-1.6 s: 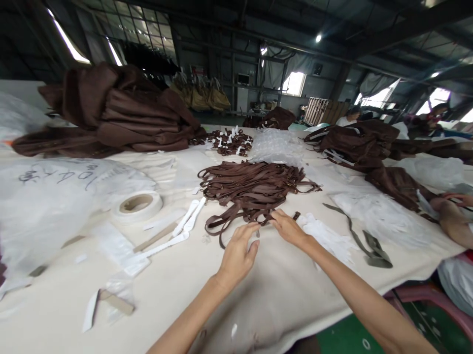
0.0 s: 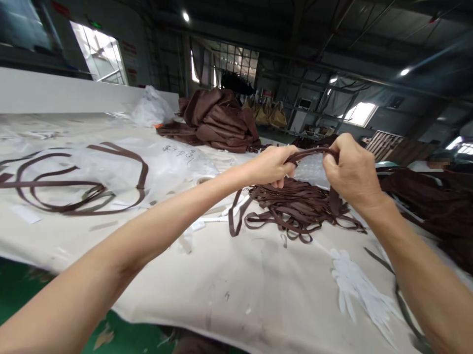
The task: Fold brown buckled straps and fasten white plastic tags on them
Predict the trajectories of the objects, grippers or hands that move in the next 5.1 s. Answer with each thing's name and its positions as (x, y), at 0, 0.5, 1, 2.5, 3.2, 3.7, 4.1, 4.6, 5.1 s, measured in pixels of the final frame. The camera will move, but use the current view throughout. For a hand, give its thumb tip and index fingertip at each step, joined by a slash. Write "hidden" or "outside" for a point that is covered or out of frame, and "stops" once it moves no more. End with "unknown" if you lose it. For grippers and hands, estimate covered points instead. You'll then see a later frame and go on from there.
brown buckled strap: (307, 153) (278, 166) (297, 176) (275, 279) (269, 281) (271, 276) (262, 280) (265, 284) (255, 279)
left hand: (291, 170)/(300, 166) (282, 167)/(288, 174) (249, 260)/(252, 267) (233, 256)/(238, 256) (236, 251)/(240, 255) (239, 253)/(240, 258) (237, 253)/(241, 256) stops
right hand: (326, 158)/(322, 155) (299, 152)/(295, 150) (315, 134)/(317, 140) (317, 316)/(312, 292) (286, 287)/(274, 295) (280, 284)/(274, 290) (276, 293)/(261, 279) (282, 296)/(268, 295) (264, 287)/(267, 292)

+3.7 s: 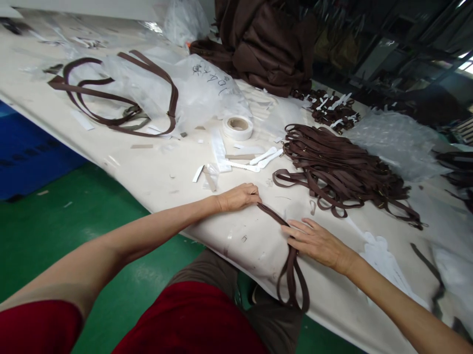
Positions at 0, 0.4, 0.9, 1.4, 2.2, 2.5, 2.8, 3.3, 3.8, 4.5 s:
brown buckled strap: (288, 234) (278, 234) (280, 238) (271, 230) (258, 210) (260, 213) (263, 214) (266, 212) (270, 210) (283, 185)
left hand: (259, 204)/(260, 208) (258, 203)/(260, 206) (258, 202)/(261, 204) (258, 202)/(261, 203) (258, 201)/(258, 207) (256, 204)/(260, 208) (263, 222)/(263, 203) (256, 209)/(266, 204) (264, 210)/(262, 206) (287, 199)/(273, 196)
right hand: (296, 243)/(288, 245) (290, 249)/(277, 232) (296, 255)/(281, 248) (279, 241)/(281, 245) (270, 221)/(269, 221) (271, 222)/(271, 222) (272, 221)/(270, 219) (273, 219)/(270, 219) (354, 259)/(345, 256) (377, 277)/(379, 277)

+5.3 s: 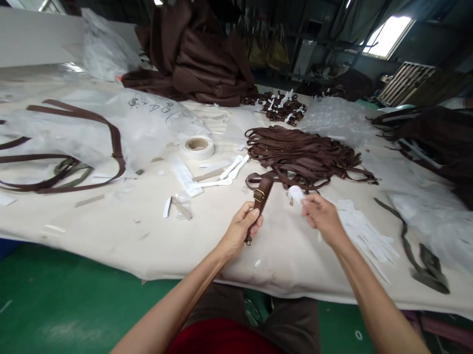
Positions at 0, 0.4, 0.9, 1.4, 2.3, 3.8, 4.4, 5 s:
brown buckled strap: (259, 201) (266, 211) (274, 231) (278, 232) (271, 235) (265, 231) hidden hidden
white plastic tag: (296, 195) (255, 214) (269, 244) (269, 236) (269, 237) (266, 220) hidden hidden
left hand: (262, 211)/(259, 212) (261, 221)/(259, 222) (264, 233)/(268, 232) (264, 234)/(268, 229) (262, 236)/(267, 232) (243, 218)/(247, 211) (247, 215)/(251, 215) unknown
right hand: (302, 200)/(304, 203) (260, 218)/(264, 226) (270, 250)/(272, 260) (274, 236)/(273, 242) (279, 227)/(274, 226) (263, 201)/(266, 206) (329, 165)/(324, 166) (314, 189)/(308, 187)

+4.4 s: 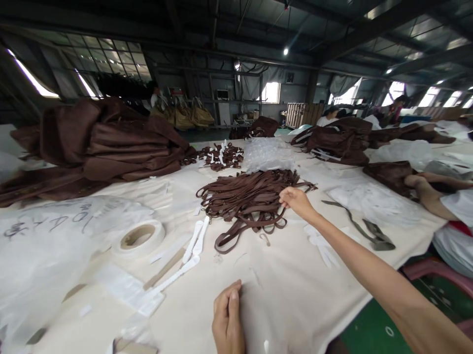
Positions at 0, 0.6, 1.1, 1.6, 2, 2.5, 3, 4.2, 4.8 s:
brown buckled strap: hidden (279, 215) (264, 270) (252, 243) (265, 183) (238, 164) (281, 171) (271, 292) (273, 299)
right hand: (282, 196)/(279, 199) (283, 218)/(277, 219) (268, 278)/(266, 280) (257, 215)/(259, 220) (262, 111)/(268, 134) (176, 87)/(212, 119) (264, 75)/(287, 106) (265, 304)/(257, 289) (267, 310)/(265, 302)

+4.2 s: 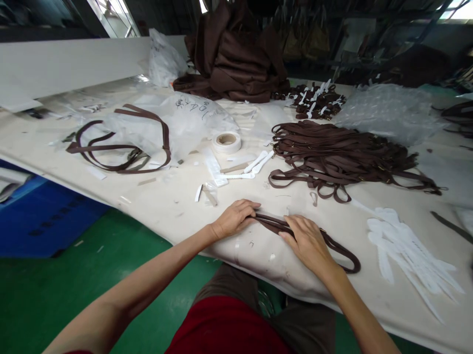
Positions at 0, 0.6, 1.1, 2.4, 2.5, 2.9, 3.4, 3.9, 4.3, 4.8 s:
brown buckled strap: (292, 230) (291, 235) (291, 233) (271, 233) (269, 230) (262, 222) (269, 220) (287, 214) (293, 213) (292, 211)
white plastic tag: hidden hidden hidden hidden hidden hidden hidden hidden (383, 237) (409, 211)
left hand: (256, 221)/(255, 220) (253, 225)/(255, 214) (251, 217)/(257, 213) (258, 212)/(264, 213) (259, 212)/(264, 214) (258, 214)/(263, 218) (261, 221)/(265, 209) (275, 218)/(273, 215) (286, 219)/(283, 223) (285, 217)/(283, 221)
right hand: (283, 233)/(282, 220) (282, 237)/(283, 232) (292, 240)/(290, 235) (282, 235)/(288, 239) (279, 229)/(282, 234) (279, 224)/(277, 228) (278, 222)/(277, 221) (337, 234)/(328, 224) (385, 245)/(380, 242) (415, 215)/(413, 221)

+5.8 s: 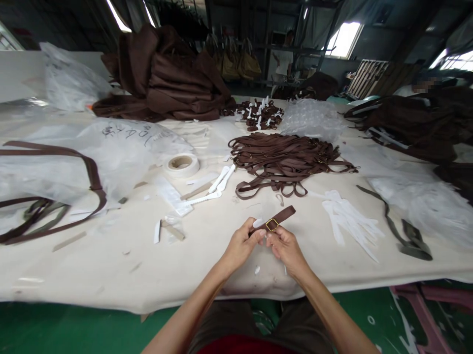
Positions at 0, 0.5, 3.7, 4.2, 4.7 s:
brown buckled strap: (272, 223) (274, 234) hidden hidden (270, 249)
white plastic tag: (261, 226) (277, 248) hidden (261, 220) (272, 237)
left hand: (265, 231)/(261, 235) (264, 241)/(267, 236) unknown
right hand: (266, 232)/(267, 239) (274, 253)/(272, 257) unknown

